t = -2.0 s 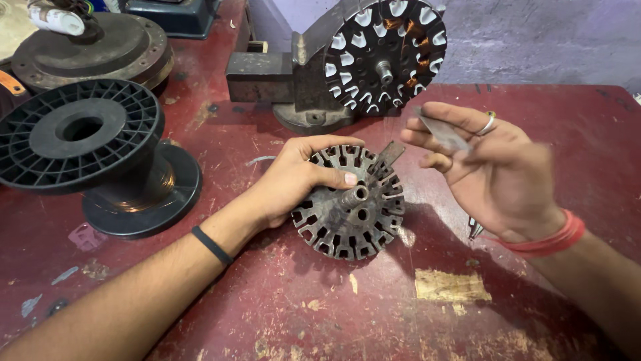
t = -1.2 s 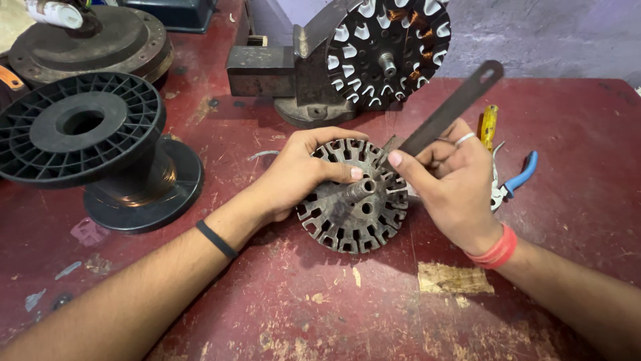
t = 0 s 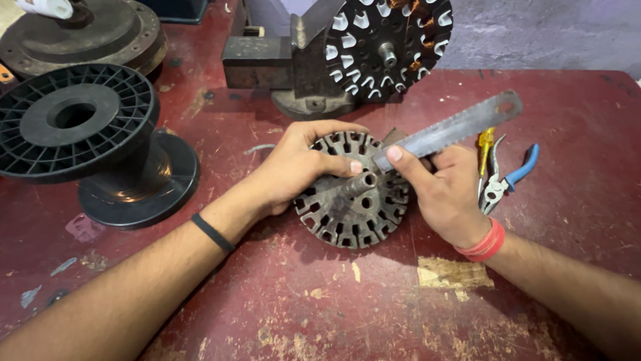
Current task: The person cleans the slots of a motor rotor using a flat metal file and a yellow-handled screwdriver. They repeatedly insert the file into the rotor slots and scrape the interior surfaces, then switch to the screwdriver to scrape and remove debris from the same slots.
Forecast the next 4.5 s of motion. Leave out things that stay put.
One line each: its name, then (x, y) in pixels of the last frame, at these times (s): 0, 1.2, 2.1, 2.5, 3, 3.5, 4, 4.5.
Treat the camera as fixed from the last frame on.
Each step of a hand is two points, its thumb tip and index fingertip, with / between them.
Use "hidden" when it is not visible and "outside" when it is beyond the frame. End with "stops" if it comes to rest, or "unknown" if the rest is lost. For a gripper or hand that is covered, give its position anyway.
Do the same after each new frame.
flat metal hacksaw blade: (447, 132) (446, 131) (420, 253) (432, 257) (414, 244) (410, 250) stops
left hand: (355, 170)/(368, 137) (356, 170)/(369, 136) (356, 169)/(368, 136) (356, 168)/(368, 134) (353, 165)/(362, 135) (354, 175)/(355, 143) (367, 162)/(365, 141) (364, 157)/(369, 139)
right hand: (395, 152)/(388, 156) (389, 159)/(385, 173) (390, 223)/(383, 202) (381, 226)/(380, 205) (376, 216)/(377, 189) (385, 223)/(385, 198) (378, 237)/(379, 193) (380, 234)/(379, 194)

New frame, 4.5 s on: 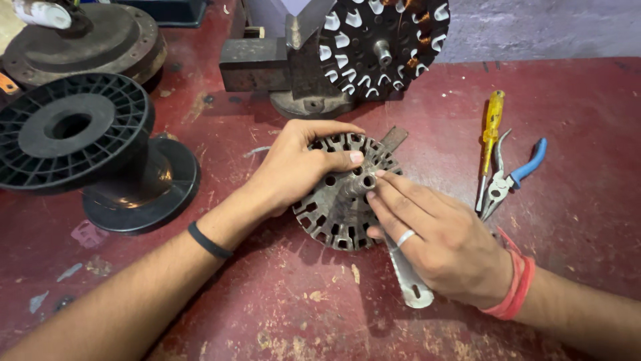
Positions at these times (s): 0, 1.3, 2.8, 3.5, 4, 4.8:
flat metal hacksaw blade: (401, 253) (396, 252) (408, 251) (463, 142) (441, 147) (437, 137)
right hand: (374, 237)/(372, 196) (371, 239)/(368, 202) (376, 228)/(372, 198) (432, 139)/(407, 152) (388, 163)/(395, 149) (389, 152)/(400, 180)

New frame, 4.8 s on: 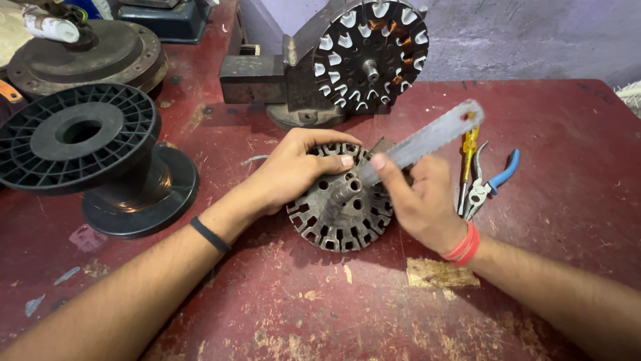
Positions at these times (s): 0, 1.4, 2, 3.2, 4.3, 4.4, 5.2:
flat metal hacksaw blade: (421, 143) (404, 247) (396, 253) (390, 228) (415, 133) (417, 131) (419, 130)
right hand: (378, 156)/(388, 183) (375, 216)/(375, 196) (372, 223)/(361, 198) (366, 206)/(363, 190) (374, 163)/(373, 164) (376, 159)/(376, 161) (375, 159)/(378, 166)

